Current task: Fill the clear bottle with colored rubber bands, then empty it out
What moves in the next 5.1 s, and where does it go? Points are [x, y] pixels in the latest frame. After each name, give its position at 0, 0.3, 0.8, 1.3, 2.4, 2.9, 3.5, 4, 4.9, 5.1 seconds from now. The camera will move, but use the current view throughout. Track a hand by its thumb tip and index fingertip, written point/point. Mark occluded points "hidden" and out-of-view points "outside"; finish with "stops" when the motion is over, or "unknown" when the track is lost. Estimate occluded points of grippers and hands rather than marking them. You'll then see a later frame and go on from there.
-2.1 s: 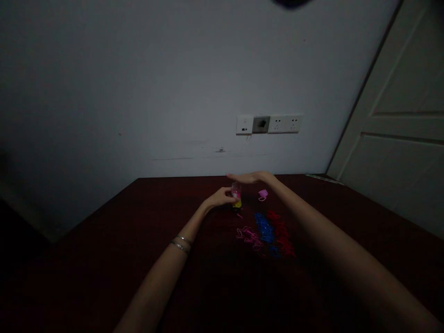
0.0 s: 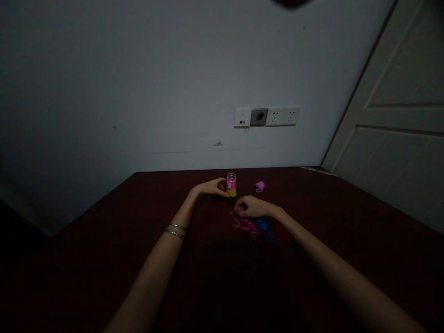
bunch of pink rubber bands: [248, 227] [248, 227] [248, 227] [248, 227] [246, 222] [233, 172] [233, 171] [231, 177] hidden hidden
left hand: [227, 197]/[230, 185] [213, 191]/[214, 185] [210, 191]/[211, 189] [215, 204]/[216, 203] [245, 225]/[245, 226] [234, 175]/[235, 174] [234, 173]/[234, 173] [230, 174]/[235, 173] [214, 179]/[215, 185] [216, 181]/[216, 187]
right hand: [241, 214]/[236, 213] [241, 213]/[233, 208] [244, 212]/[236, 213] [258, 219]/[248, 217] [269, 203]/[262, 203] [270, 202]/[262, 202] [271, 203]/[263, 203] [271, 203]/[264, 204] [265, 206]/[258, 204] [256, 197]/[248, 196]

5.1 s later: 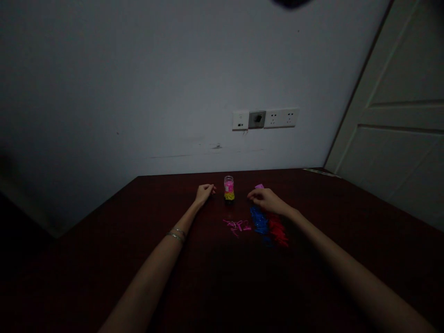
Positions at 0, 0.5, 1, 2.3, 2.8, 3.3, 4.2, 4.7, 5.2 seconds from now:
left hand: [214, 184]/[216, 190] [213, 187]/[216, 192] [213, 188]/[216, 192] [213, 195]/[214, 198] [229, 233]/[231, 223] [226, 225]/[234, 227] [207, 195]/[211, 194] [211, 174]/[214, 171] [234, 186]/[228, 174]
right hand: [255, 201]/[247, 199] [233, 192]/[232, 191] [233, 192]/[231, 193] [251, 221]/[243, 219] [253, 218]/[244, 219] [246, 233]/[238, 224] [239, 226]/[235, 230] [236, 224]/[234, 226] [239, 218]/[236, 221]

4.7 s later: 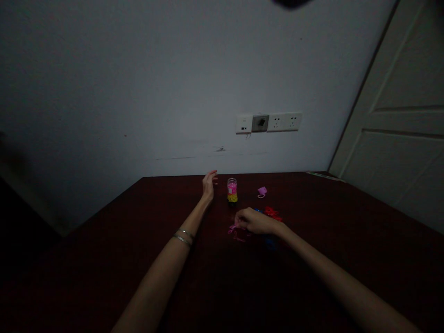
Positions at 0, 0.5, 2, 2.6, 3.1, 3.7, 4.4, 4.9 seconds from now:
bunch of pink rubber bands: [237, 228] [240, 220] [233, 182] hidden hidden hidden hidden hidden
left hand: [214, 176]/[218, 173] [238, 188]/[232, 176] [239, 194]/[238, 191] [239, 198]/[238, 193] [228, 202]/[232, 191] [230, 233]/[234, 226] [236, 238]/[237, 233] [233, 235]/[236, 236]
right hand: [239, 225]/[237, 228] [242, 220]/[239, 223] [232, 181]/[233, 180] [236, 174]/[236, 177] [251, 224]/[242, 218] [252, 228]/[243, 230] [244, 237]/[237, 237] [244, 235]/[238, 237]

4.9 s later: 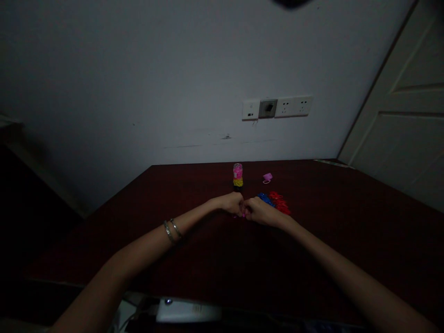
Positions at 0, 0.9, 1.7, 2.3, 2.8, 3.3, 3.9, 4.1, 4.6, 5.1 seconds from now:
bunch of pink rubber bands: [244, 213] [244, 195] [242, 197] [244, 200] [246, 200] [247, 181] [238, 163] [238, 165] stops
left hand: [239, 216]/[242, 216] [247, 193]/[246, 195] [242, 196]/[244, 197] [244, 196]/[244, 197] [238, 188]/[237, 192] [217, 179]/[216, 184] stops
right hand: [249, 215]/[244, 217] [247, 191]/[246, 187] [242, 197]/[243, 195] [241, 199]/[243, 197] [242, 199]/[245, 196] [245, 179]/[248, 178] [236, 161]/[236, 160] [237, 164]/[237, 163] [238, 164]/[238, 167] [241, 162]/[240, 165]

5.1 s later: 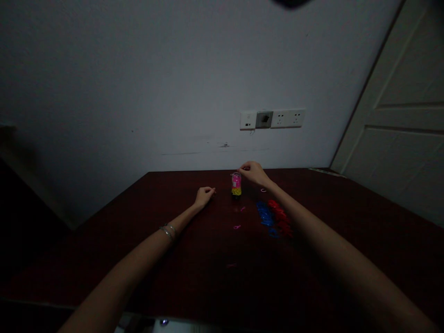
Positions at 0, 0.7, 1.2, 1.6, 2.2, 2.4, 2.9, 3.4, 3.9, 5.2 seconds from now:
pink rubber band: [231, 265] hidden hidden hidden [239, 230] [238, 228] [239, 227] [237, 170] hidden hidden
pink rubber band: [237, 227] [237, 227] [237, 227] [237, 227] [237, 227] [237, 227] [239, 227] [237, 170] hidden hidden
pink rubber band: [242, 209] [242, 209] [239, 211] [237, 215] [254, 199] [257, 195] [270, 190] [266, 190] [263, 191] [260, 189]
left hand: [215, 188]/[215, 194] [235, 262]/[233, 252] [231, 262]/[231, 260] [227, 266]/[228, 260] [238, 230]/[238, 226] [239, 232]/[239, 222] [236, 230]/[236, 229] [236, 173]/[236, 174] [234, 174]/[233, 173] [236, 191]/[237, 183]
right hand: [240, 170]/[239, 173] [250, 209]/[240, 209] [247, 214]/[238, 213] [246, 219]/[236, 217] [259, 202]/[252, 200] [262, 199]/[256, 197] [271, 190]/[268, 190] [270, 191]/[267, 191] [266, 193]/[263, 193] [264, 191]/[259, 191]

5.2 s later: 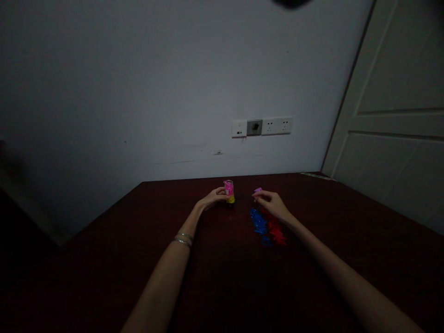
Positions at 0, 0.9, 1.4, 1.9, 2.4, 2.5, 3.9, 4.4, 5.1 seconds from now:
small clear bottle: [230, 192] [230, 194] [231, 195] [231, 195] [231, 195] [231, 194] [232, 194] [234, 189] [245, 186]
pink rubber band: [253, 196] [228, 182] hidden hidden hidden hidden hidden hidden hidden
left hand: [229, 198]/[231, 190] [235, 203]/[234, 196] [235, 203]/[235, 196] [236, 204]/[236, 197] [236, 204]/[236, 196] [236, 204]/[236, 196] [236, 203]/[236, 197] [239, 198]/[237, 193] [249, 196]/[247, 192]
right hand: [257, 198]/[252, 198] [235, 187]/[227, 186] [235, 199]/[236, 200] [229, 203]/[229, 203] [237, 195]/[233, 197] [237, 191]/[233, 194] unknown

